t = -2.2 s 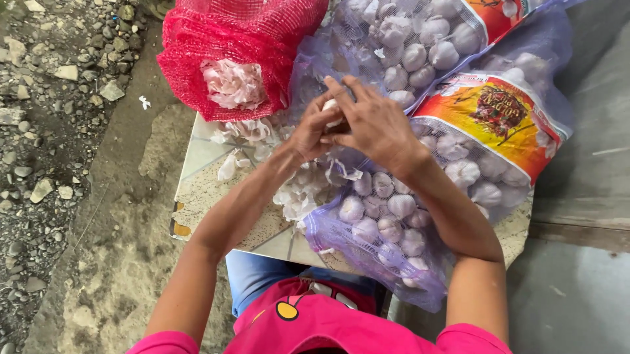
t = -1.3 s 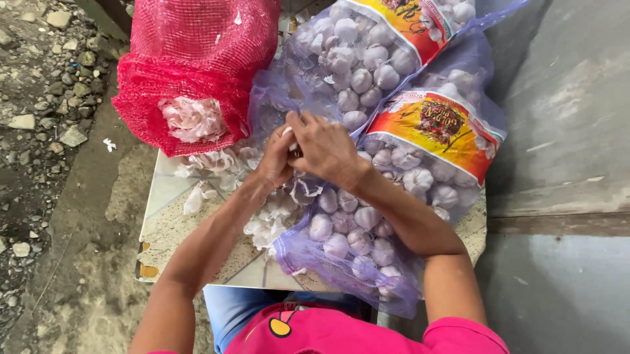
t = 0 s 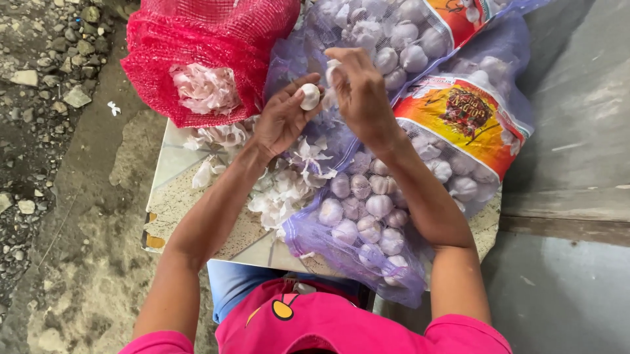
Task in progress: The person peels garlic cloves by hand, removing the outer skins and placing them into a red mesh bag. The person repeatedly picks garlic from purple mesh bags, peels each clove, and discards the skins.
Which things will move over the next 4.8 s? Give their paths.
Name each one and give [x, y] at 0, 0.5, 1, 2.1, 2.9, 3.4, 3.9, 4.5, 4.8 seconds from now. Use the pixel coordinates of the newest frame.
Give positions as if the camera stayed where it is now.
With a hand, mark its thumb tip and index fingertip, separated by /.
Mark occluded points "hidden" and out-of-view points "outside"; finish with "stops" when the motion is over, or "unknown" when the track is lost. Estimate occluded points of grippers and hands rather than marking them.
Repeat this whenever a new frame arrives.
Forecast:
small white garlic bulb: [309, 96] [307, 92] [295, 95] [387, 62] [452, 30] [415, 38] [372, 57] [343, 78] [340, 81]
segmented white garlic bulb: hidden hidden hidden hidden hidden hidden [275, 95] [301, 80] [301, 69]
left hand: [302, 93]/[314, 79] [294, 86]/[309, 81] [282, 84]/[300, 76] [296, 96]/[303, 90] [346, 56]/[339, 27] [306, 80]/[301, 57] [296, 87]/[293, 88] [300, 81]/[301, 70] [288, 73]/[298, 59]
right hand: [329, 73]/[325, 55] [316, 94]/[312, 89] [304, 126]/[300, 103] [382, 44]/[379, 39] [445, 16]/[442, 20] [405, 25]/[406, 30] [360, 49]/[359, 53] [312, 88]/[308, 70] [327, 90]/[326, 84]

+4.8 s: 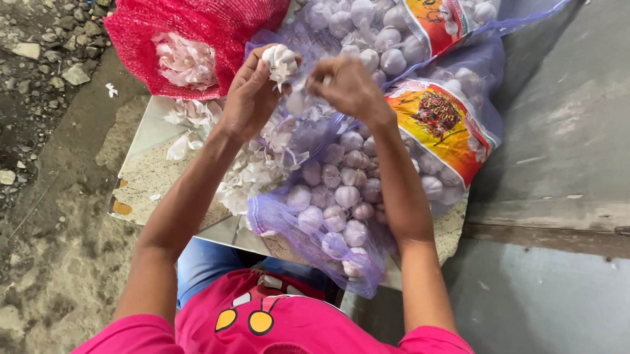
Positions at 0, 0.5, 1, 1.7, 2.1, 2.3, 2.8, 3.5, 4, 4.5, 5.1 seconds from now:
small white garlic bulb: [314, 77] [310, 81] [313, 90] [316, 87] [318, 85] [319, 84] [317, 81] [305, 95] [304, 93] stops
segmented white garlic bulb: [280, 62] [281, 76] [280, 82] [283, 80] [289, 92] [292, 95] [267, 78] [270, 87] [264, 91] [264, 91] [263, 86]
left hand: [266, 64]/[278, 53] [276, 88]/[270, 75] [260, 78]/[277, 60] [276, 89]/[280, 62] [294, 101]/[288, 75] [295, 103]/[288, 82] [269, 83]/[270, 60] [273, 89]/[272, 74] [276, 93]/[273, 81] [275, 91]/[268, 79] [265, 87]/[264, 71]
right hand: [304, 86]/[304, 81] [284, 79]/[285, 71] [285, 107]/[288, 102] [279, 83]/[282, 67] [291, 73]/[290, 75] [297, 67]/[297, 71] [292, 68]/[296, 69] [279, 100]/[280, 78] [274, 106]/[272, 80] [277, 100]/[276, 79] [278, 89]/[280, 85]

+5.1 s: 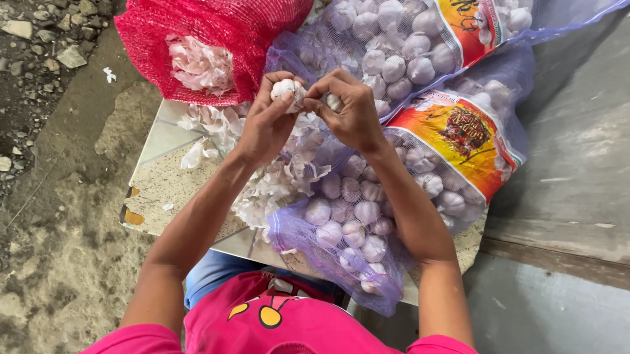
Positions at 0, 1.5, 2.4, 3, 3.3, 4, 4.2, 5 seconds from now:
small white garlic bulb: [335, 102] [333, 100] [359, 93] [370, 95] hidden hidden hidden [411, 75]
segmented white garlic bulb: [287, 95] [283, 80] [310, 95] [345, 85] [357, 77] [400, 64] [393, 70] [381, 87]
left hand: [290, 97]/[287, 78] [278, 82]/[283, 56] [316, 85]/[309, 80] [330, 71]/[337, 70] [350, 63]/[352, 68] [397, 38]/[401, 43] [397, 52]/[396, 54] [377, 82]/[378, 67]
right hand: [303, 100]/[306, 96] [304, 99]/[310, 91] [335, 82]/[328, 89] [332, 113]/[336, 61] [340, 101]/[348, 65] [427, 49]/[409, 59] [414, 45]/[398, 55] [396, 73]/[391, 76]

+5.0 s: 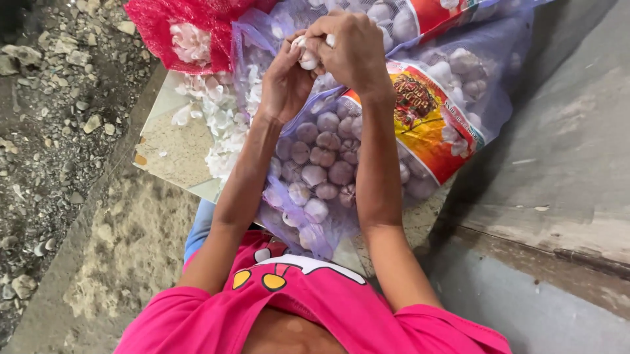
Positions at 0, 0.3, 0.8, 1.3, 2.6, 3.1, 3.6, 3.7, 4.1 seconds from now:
small white garlic bulb: [331, 40] [420, 58] [415, 123] [362, 100] [369, 101] [366, 103] [364, 105] stops
segmented white garlic bulb: [306, 53] [307, 65] [344, 100] [332, 87] [324, 86] [321, 85] [326, 89] [333, 91] [333, 94]
left hand: [301, 48]/[308, 35] [305, 64]/[308, 48] [348, 97]/[349, 84] [331, 84]/[330, 72] [316, 86]/[330, 69] [319, 87]/[324, 70] [314, 86]/[326, 70] [321, 89]/[331, 72] [320, 93]/[329, 77]
right hand: [314, 39]/[310, 42] [392, 50]/[396, 41] [377, 121]/[394, 95] [325, 102]/[342, 69] [343, 93]/[343, 84] [334, 88]/[336, 78] [335, 92]/[337, 74] [343, 86]/[341, 78] [328, 98]/[338, 76]

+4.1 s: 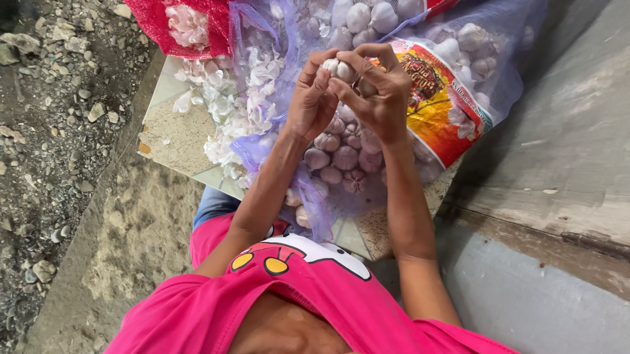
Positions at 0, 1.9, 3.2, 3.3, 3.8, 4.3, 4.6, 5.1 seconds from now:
white garlic bulb: hidden hidden hidden hidden hidden [307, 61] [331, 75] [337, 83]
right hand: [333, 77]/[343, 54] [349, 77]/[360, 25] [401, 54]/[402, 14] [392, 55]/[393, 15] [378, 60]/[378, 27] [316, 81]/[317, 55] [317, 78]/[335, 68] [326, 77]/[341, 83]

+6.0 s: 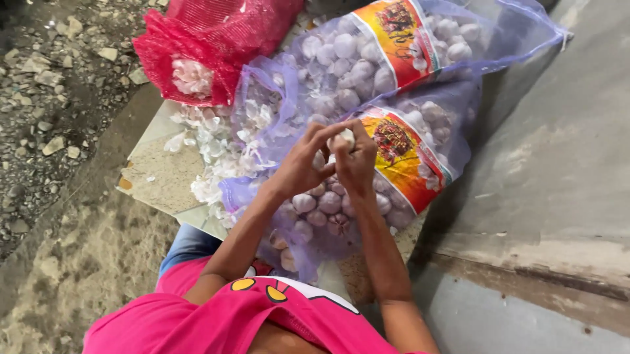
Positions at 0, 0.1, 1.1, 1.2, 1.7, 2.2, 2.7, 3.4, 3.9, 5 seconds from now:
white garlic bulb: [343, 141] [344, 142] [305, 152] [288, 129] [287, 96] [254, 101] [249, 95] [268, 100] [268, 93] [263, 94]
round white garlic bulb: [319, 159] [311, 158] [244, 113] [239, 102] [238, 66] [214, 55] [226, 64] [228, 67] [230, 63] [225, 59]
left hand: [341, 161]/[342, 122] [337, 161]/[336, 122] [238, 101]/[248, 98] [238, 100]/[242, 89] [250, 71]/[249, 56] [223, 37]/[222, 44] [231, 56]/[236, 50] [228, 73]/[237, 63] [227, 70]/[233, 51] [227, 78]/[233, 50]
right hand: [338, 140]/[333, 138] [340, 139]/[336, 137] [287, 136]/[291, 151] [264, 119]/[275, 124] [264, 75]/[272, 85] [226, 88]/[240, 67] [225, 77]/[239, 75] [260, 91]/[259, 91] [248, 74]/[253, 73] [241, 82]/[248, 84]

